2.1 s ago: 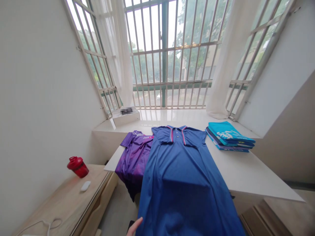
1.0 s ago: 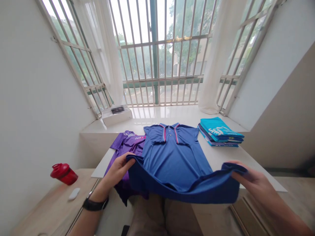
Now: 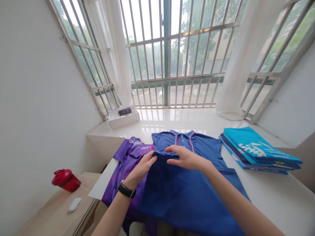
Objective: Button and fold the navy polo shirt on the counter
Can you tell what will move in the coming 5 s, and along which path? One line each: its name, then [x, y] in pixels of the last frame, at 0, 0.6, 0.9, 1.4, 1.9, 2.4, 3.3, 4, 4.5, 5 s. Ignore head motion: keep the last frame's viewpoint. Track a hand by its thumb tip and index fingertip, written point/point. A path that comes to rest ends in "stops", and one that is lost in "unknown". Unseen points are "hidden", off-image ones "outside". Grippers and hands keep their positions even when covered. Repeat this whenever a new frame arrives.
navy polo shirt: [190, 180] [187, 173] [188, 174] [190, 175] [190, 175] [191, 175] [191, 176] [191, 176] [192, 177] [190, 177]
left hand: [159, 157]/[162, 156] [156, 155]/[158, 154] [155, 156]/[158, 154] [154, 162]/[162, 159] [158, 163]/[158, 164] [159, 161]/[157, 161] [158, 158]/[158, 157] [159, 159]/[159, 157] [161, 192]/[162, 179] [156, 196]/[155, 194]
right hand: [170, 162]/[166, 154] [165, 160]/[159, 157] [163, 163]/[158, 160] [161, 161]/[165, 162] [164, 159]/[165, 160] [167, 157]/[163, 157] [160, 164]/[162, 161] [161, 164]/[162, 161] [162, 158]/[158, 151] [159, 156]/[159, 156]

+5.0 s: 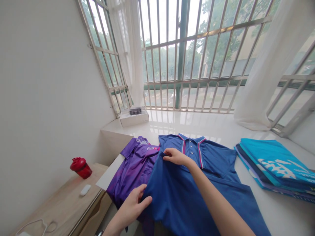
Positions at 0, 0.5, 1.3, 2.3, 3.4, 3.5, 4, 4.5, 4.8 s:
left hand: [155, 197]/[155, 195] [153, 191]/[152, 190] [146, 191]/[143, 201] [165, 162]/[165, 159] [186, 165]/[186, 162] [204, 172]/[203, 168] [231, 190]/[224, 178] [224, 188]/[227, 183] [228, 193]/[228, 192]
right hand: [164, 158]/[163, 158] [164, 158]/[164, 160] [163, 157]/[161, 159] [237, 183]/[237, 183] [233, 182]/[232, 181] [234, 181]/[231, 179] [237, 181]/[232, 180] [239, 183]/[233, 180] [240, 195]/[233, 191]

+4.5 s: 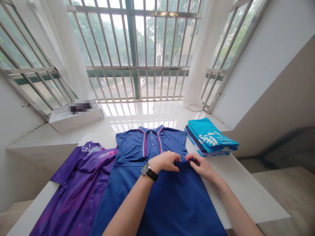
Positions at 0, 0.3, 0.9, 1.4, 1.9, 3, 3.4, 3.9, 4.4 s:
navy polo shirt: [157, 180] [157, 183] [159, 184] [158, 183] [157, 180] [155, 181] [155, 183] [154, 185] [155, 189]
left hand: [180, 171]/[181, 165] [182, 176]/[182, 174] [189, 162]/[186, 163] [184, 159]/[180, 159] [178, 165]/[178, 158] [130, 185]/[123, 167] [129, 191]/[123, 171] outside/[123, 205] outside/[125, 208]
right hand: [189, 162]/[185, 160] [190, 172]/[185, 171] [191, 168]/[190, 167] [189, 160]/[189, 160] [188, 159]/[188, 157] [180, 183]/[184, 164] [182, 189]/[187, 168] [195, 223]/[194, 192] [207, 230]/[198, 204]

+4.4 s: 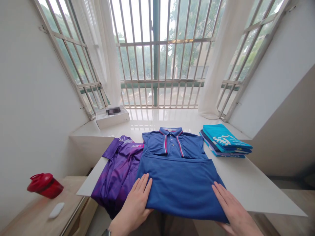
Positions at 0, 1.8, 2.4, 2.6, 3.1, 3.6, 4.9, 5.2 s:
navy polo shirt: [175, 172] [177, 170] [180, 174] [182, 186] [181, 167] stops
left hand: [149, 206]/[154, 179] [142, 203]/[155, 188] [134, 194]/[142, 188] [134, 213]/[140, 208] [151, 149]/[150, 150] [150, 148]/[149, 150] [143, 146]/[141, 148] [144, 148]/[140, 148]
right hand: [220, 213]/[212, 187] [234, 214]/[220, 198] [248, 217]/[235, 206] [265, 231]/[251, 219] [214, 154]/[215, 157] [206, 150]/[206, 147] [155, 152]/[155, 152] [157, 152]/[156, 152]

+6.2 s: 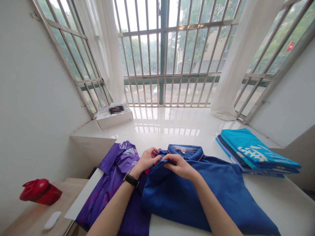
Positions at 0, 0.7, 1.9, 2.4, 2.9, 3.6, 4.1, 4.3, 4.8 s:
navy polo shirt: [199, 189] [200, 189] [202, 190] [197, 188] [197, 187] [198, 186] [197, 188] [195, 189] [190, 185]
left hand: [162, 156]/[159, 154] [159, 148]/[162, 157] [157, 156]/[154, 159] [156, 155]/[156, 156] [156, 155]/[156, 155] [156, 155]/[156, 155] [178, 162]/[180, 154] [223, 186]/[226, 170] [225, 194]/[227, 191]
right hand: [163, 165]/[160, 163] [160, 159]/[158, 158] [168, 156]/[166, 154] [230, 172]/[227, 167] [231, 174]/[234, 174] [223, 170]/[227, 170] [226, 174]/[226, 172] [223, 180]/[220, 176] [250, 185]/[246, 184]

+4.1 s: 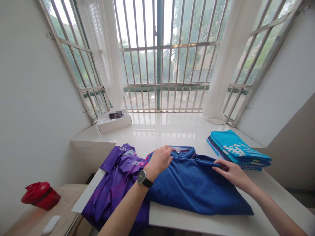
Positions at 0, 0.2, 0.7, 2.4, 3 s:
left hand: [173, 159]/[175, 152] [210, 176]/[212, 164] [212, 184]/[214, 182] [217, 162]/[216, 159] [163, 154]/[163, 153]
right hand: [213, 167]/[214, 166] [210, 172]/[208, 169] [233, 177]/[231, 177] unknown

